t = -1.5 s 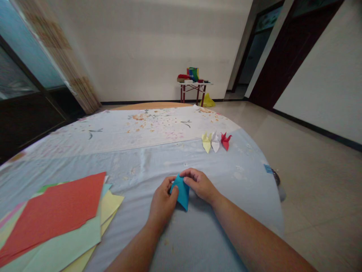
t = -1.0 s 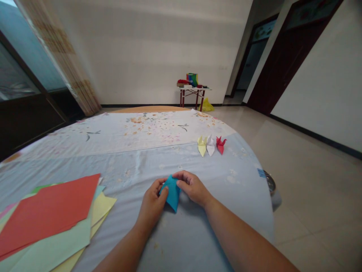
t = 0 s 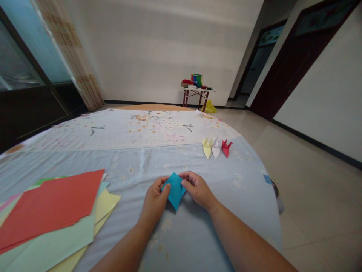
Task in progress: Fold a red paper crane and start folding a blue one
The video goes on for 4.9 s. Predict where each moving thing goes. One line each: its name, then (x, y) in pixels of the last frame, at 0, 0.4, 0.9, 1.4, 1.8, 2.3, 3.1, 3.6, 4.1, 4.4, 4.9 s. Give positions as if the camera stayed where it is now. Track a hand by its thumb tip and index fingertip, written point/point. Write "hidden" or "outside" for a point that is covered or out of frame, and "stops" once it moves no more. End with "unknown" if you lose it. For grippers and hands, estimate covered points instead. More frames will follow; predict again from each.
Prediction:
blue folded origami paper: (175, 190) (174, 191) (172, 186) (173, 186) (173, 187) (175, 186) (178, 189) (178, 190) (178, 188) (175, 189) (182, 197)
left hand: (172, 184)/(173, 179) (172, 184)/(172, 179) (168, 180)/(169, 177) (168, 179)/(169, 177) (168, 180)/(168, 176) (167, 181)/(173, 178) (172, 181)/(178, 179) (173, 183)/(176, 179) (176, 187)/(178, 179) (172, 184)/(173, 177) (180, 189)/(184, 184)
right hand: (181, 182)/(178, 178) (180, 183)/(177, 178) (181, 180)/(179, 173) (183, 187)/(178, 183) (183, 187)/(177, 184) (184, 185)/(181, 184) (187, 185)/(182, 184) (187, 184)/(184, 184) (188, 179)/(184, 180) (183, 189)/(179, 181) (183, 185)/(181, 182)

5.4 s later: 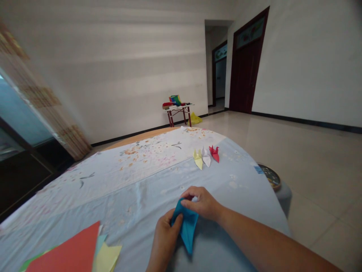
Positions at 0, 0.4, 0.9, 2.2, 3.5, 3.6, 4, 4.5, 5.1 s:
blue folded origami paper: (186, 222) (180, 214) (181, 213) (171, 214) (174, 227) (173, 227) (174, 229) (178, 235) (178, 216)
left hand: (185, 215)/(188, 210) (177, 208)/(181, 210) (177, 209)/(176, 201) (170, 206)/(171, 204) (170, 206)/(173, 212) (170, 207)/(172, 212) (168, 205)/(171, 212) (177, 210)/(177, 213) (180, 209)/(173, 203)
right hand: (183, 204)/(180, 203) (182, 203)/(180, 195) (183, 204)/(181, 204) (179, 195)/(173, 202) (174, 220)/(172, 208) (175, 222)/(172, 209) (176, 226)/(171, 212) (176, 219)/(175, 214) (179, 202)/(178, 201)

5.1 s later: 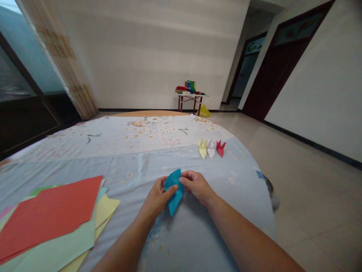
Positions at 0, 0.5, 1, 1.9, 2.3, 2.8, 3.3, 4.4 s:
blue folded origami paper: (175, 190) (175, 186) (176, 189) (174, 188) (177, 181) (177, 184) (175, 187) (183, 190)
left hand: (179, 185)/(172, 179) (181, 194)/(175, 183) (182, 198)/(177, 185) (182, 195)/(177, 186) (173, 178)/(179, 177) (177, 182)/(182, 186) (175, 183)/(178, 185) (181, 189)/(182, 186)
right hand: (179, 179)/(177, 179) (181, 175)/(181, 179) (182, 175)/(184, 179) (191, 164)/(186, 168) (180, 179)/(179, 180) (180, 181)/(180, 181) stops

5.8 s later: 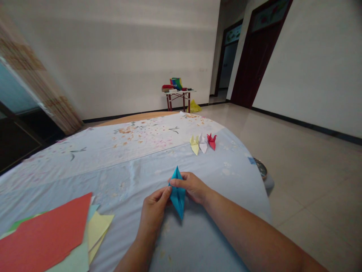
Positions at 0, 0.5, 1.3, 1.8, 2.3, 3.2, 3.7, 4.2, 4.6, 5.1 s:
blue folded origami paper: (178, 193) (180, 194) (182, 197) (178, 196) (175, 203) (175, 208) stops
left hand: (173, 188)/(175, 186) (175, 190)/(179, 188) (175, 192)/(178, 192) (171, 188)/(174, 186) (169, 188)/(172, 188) (173, 202)/(173, 202) (175, 201)/(175, 201) (176, 204)/(174, 200) (176, 205)/(175, 197) (176, 206)/(175, 200)
right hand: (172, 184)/(171, 185) (173, 180)/(176, 184) (179, 168)/(177, 173) (174, 179)/(174, 182) (172, 183)/(172, 187) (172, 190)/(174, 187) (172, 187)/(172, 186) (172, 185)/(172, 188) (172, 186)/(174, 189) (172, 186)/(172, 182)

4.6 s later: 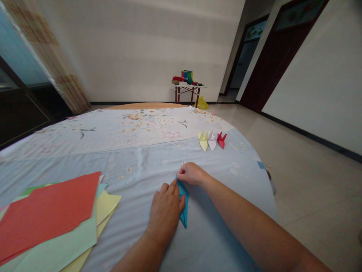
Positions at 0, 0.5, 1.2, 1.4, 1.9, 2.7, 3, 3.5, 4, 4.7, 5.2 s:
blue folded origami paper: (183, 199) (183, 198) (183, 197) (183, 199) (181, 199) (182, 198) (182, 199) (182, 199) (182, 200) (179, 193) (178, 186)
left hand: (182, 196)/(181, 188) (183, 197)/(181, 191) (182, 197)/(181, 192) (184, 196)/(181, 192) (177, 203)/(181, 188) (183, 213)/(181, 189) (182, 210)/(181, 188) unknown
right hand: (179, 177)/(179, 180) (179, 177)/(179, 173) (178, 169)/(180, 170) (176, 177)/(181, 175) (184, 198)/(185, 191) (183, 228)/(183, 192) (183, 214)/(183, 192) (186, 210)/(183, 192) (186, 211)/(183, 191) (180, 175)/(177, 167) (188, 173)/(182, 171)

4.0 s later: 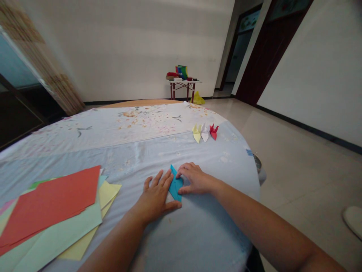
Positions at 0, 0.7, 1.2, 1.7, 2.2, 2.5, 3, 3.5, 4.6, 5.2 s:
blue folded origami paper: (176, 185) (174, 180) (173, 174) stops
left hand: (179, 204)/(175, 176) (170, 198)/(176, 176) (164, 187)/(174, 177) (167, 186)/(174, 179) (171, 184)/(171, 183) (170, 181)/(171, 184) (170, 180)/(172, 181) (170, 179)/(171, 182) (167, 180)/(168, 179) (165, 179)/(169, 178)
right hand: (180, 194)/(177, 178) (174, 164)/(171, 158) (181, 163)/(176, 161) (177, 175)/(173, 175) (174, 183)/(174, 181) (174, 180)/(174, 180) (173, 179)/(175, 179) (172, 178)/(175, 178) (175, 175)/(178, 174) (181, 165)/(182, 166)

